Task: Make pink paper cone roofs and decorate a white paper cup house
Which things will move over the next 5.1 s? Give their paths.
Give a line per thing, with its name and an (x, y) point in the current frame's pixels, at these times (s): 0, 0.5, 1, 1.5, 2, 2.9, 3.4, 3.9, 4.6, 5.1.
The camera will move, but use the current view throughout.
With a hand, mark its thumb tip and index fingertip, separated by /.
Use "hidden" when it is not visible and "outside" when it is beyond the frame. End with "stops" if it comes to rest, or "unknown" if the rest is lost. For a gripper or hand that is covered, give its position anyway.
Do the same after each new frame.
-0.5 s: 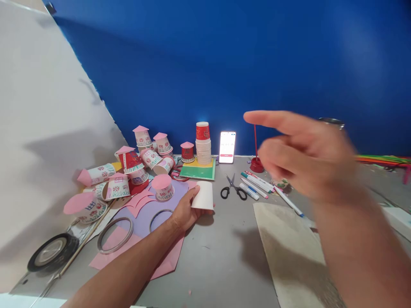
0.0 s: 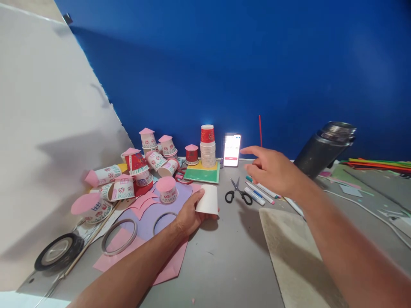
white marker with pink end: (261, 193) (261, 193) (261, 193) (261, 193) (261, 193) (261, 193) (261, 193) (263, 190) (223, 213) (214, 228)
right hand: (250, 167)/(240, 153) (241, 161)/(239, 153) (225, 198)/(225, 209) (225, 182)/(223, 191) (274, 172)/(274, 181) (285, 193)/(287, 197) (272, 187)/(271, 187) (269, 189)/(271, 187) (238, 201)/(229, 195) (229, 215)/(225, 213)

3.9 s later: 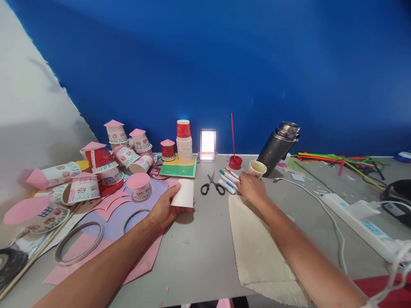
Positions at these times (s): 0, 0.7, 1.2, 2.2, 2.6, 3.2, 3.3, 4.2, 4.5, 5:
white marker with pink end: (231, 182) (189, 197) (182, 213) (186, 210) (183, 215) (181, 216) (180, 215) (178, 219) (179, 218) (182, 219)
left hand: (182, 185)/(189, 187) (177, 186)/(187, 186) (179, 188)/(187, 188) (181, 189)/(187, 190) stops
right hand: (238, 182)/(240, 180) (208, 192)/(201, 188) (200, 207)/(197, 205) (201, 206)/(197, 206) (200, 212)/(196, 211) (199, 210)/(193, 209) (199, 210)/(193, 209) (198, 210)/(194, 210) (201, 209)/(197, 209) (201, 208)/(199, 208)

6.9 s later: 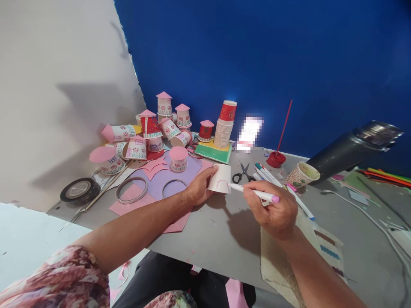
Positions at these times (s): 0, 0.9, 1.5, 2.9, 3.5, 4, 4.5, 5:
right hand: (249, 187)/(245, 192) (250, 187)/(246, 194) (249, 188)/(245, 192) (245, 196)/(243, 201) (244, 195)/(242, 201) (243, 195)/(241, 199) (245, 191)/(242, 193) (250, 190)/(246, 195)

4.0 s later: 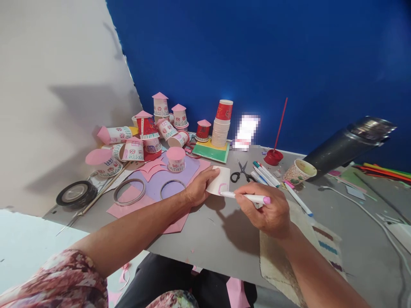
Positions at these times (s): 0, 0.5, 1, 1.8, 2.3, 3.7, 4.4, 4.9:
white marker with pink end: (247, 197) (249, 193) (254, 193) (252, 196) (254, 192) (254, 194) (252, 198) (254, 194)
right hand: (240, 193)/(238, 197) (242, 190)/(239, 192) (246, 189)/(243, 193) stops

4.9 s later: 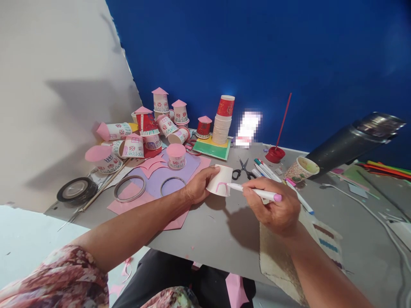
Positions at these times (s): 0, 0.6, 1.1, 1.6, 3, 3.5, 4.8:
white marker with pink end: (255, 192) (254, 192) (255, 192) (256, 193) (249, 199) (250, 196) (255, 191)
right hand: (248, 187)/(245, 192) (247, 187)/(244, 192) (249, 187)/(246, 192) (248, 188)/(245, 194) (242, 194)/(240, 200) (244, 192)/(240, 197) (249, 188)/(245, 193)

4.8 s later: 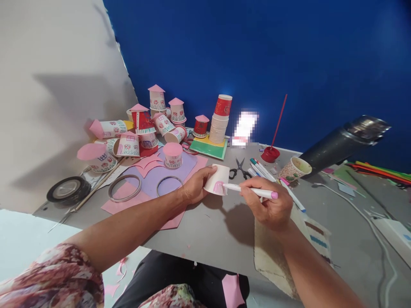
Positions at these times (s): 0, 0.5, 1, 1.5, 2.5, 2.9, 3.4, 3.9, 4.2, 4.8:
white paper cup: (217, 180) (218, 179) (217, 179) (218, 179) (216, 179) (216, 177) (217, 170) (222, 173) (222, 175) (220, 183)
white marker with pink end: (251, 191) (250, 193) (251, 189) (251, 190) (266, 179) (264, 179) (236, 177) (239, 178) stops
left hand: (218, 168)/(223, 171) (217, 166)/(222, 171) (215, 166)/(221, 171) (217, 167)/(221, 172) (214, 163)/(225, 169) (214, 162)/(222, 167) (220, 168)/(220, 158) (228, 186)/(224, 156) (225, 188)/(228, 158) (225, 178)/(228, 160)
right hand: (246, 188)/(241, 193) (246, 188)/(242, 195) (246, 185)/(241, 192) (245, 186)/(241, 191) (257, 172)/(254, 176) (255, 175)/(252, 178) (239, 179)/(232, 167) (257, 172)/(249, 165) (270, 172)/(266, 172) (267, 173)/(265, 175)

